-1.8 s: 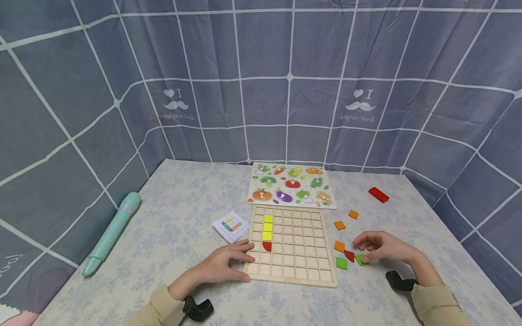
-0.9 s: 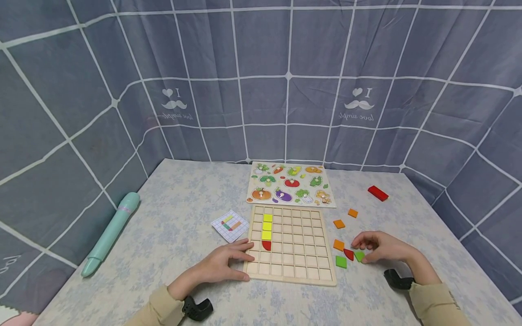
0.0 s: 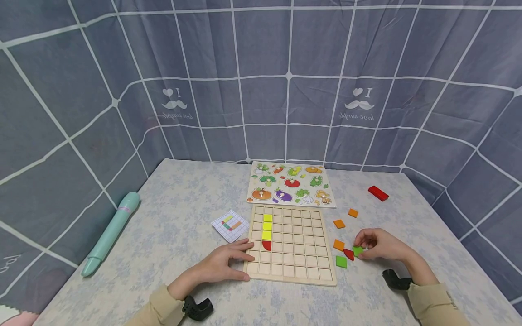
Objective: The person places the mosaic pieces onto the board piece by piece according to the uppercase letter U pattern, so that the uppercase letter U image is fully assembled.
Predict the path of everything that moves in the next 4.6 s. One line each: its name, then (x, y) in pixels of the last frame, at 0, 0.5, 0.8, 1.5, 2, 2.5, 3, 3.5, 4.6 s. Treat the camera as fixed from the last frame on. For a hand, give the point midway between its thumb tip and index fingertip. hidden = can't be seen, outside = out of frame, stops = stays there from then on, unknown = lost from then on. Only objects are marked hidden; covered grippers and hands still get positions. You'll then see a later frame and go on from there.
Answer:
green square tile: (358, 251) (354, 240) (337, 231) (293, 233) (278, 240) (276, 245) stops
right hand: (355, 251) (350, 241) (332, 233) (288, 235) (272, 244) (272, 247) (281, 237) (313, 229) (338, 247)

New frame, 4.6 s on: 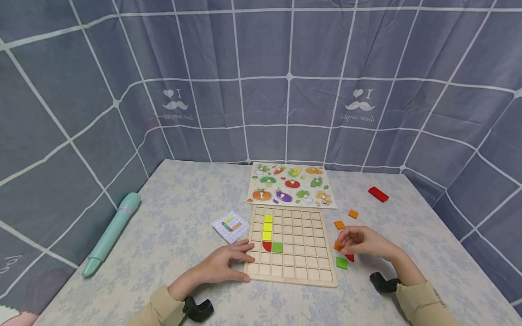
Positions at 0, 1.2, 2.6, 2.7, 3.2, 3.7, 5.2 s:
green square tile: (342, 263) (341, 262) (341, 257) (341, 257) (342, 256) (341, 254) (291, 240)
right hand: (338, 248) (339, 261) (339, 257) (339, 257) (340, 257) (339, 256) (289, 244)

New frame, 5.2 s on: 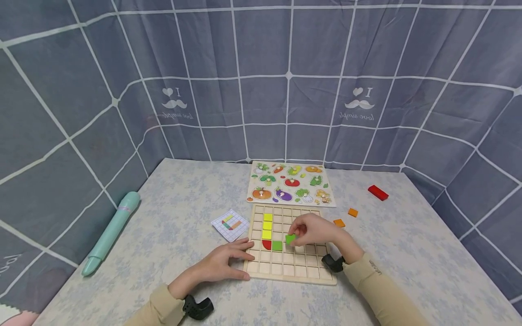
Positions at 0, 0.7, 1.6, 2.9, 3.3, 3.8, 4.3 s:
right hand: (288, 243) (285, 248) (321, 230) (346, 250) stops

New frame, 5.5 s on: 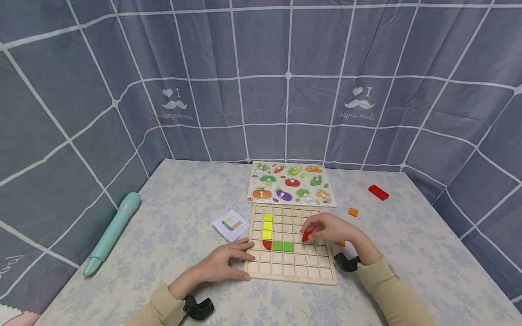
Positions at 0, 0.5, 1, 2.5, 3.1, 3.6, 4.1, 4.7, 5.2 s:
red quarter-circle tile: (307, 235) (301, 244) stops
right hand: (303, 237) (298, 244) (298, 246) (334, 234) (336, 240) (335, 240) (335, 241) (333, 239) (331, 234)

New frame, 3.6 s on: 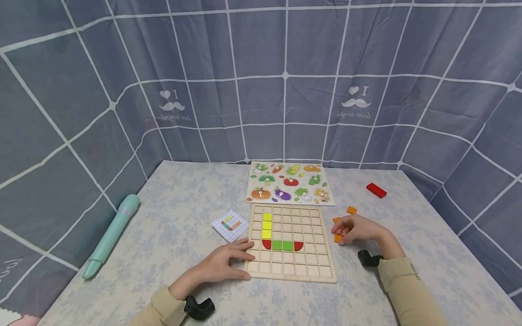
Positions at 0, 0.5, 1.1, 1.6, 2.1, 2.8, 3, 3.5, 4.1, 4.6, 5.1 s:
orange square tile: (338, 238) (338, 238) (337, 236) (334, 232) (317, 219) (301, 233) (300, 236) stops
right hand: (334, 238) (334, 239) (332, 237) (330, 233) (313, 220) (298, 234) (297, 236) (295, 235) (313, 219) (336, 212) (336, 217)

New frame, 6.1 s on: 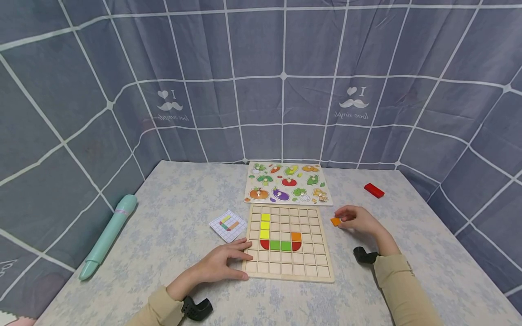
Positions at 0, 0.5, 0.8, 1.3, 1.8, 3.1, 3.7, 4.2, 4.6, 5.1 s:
orange square tile: (335, 222) (335, 221) (332, 218) (310, 213) (296, 222) (295, 228) stops
right hand: (334, 221) (334, 221) (331, 218) (309, 213) (295, 220) (305, 210) (335, 197) (343, 199) (345, 203) (347, 207)

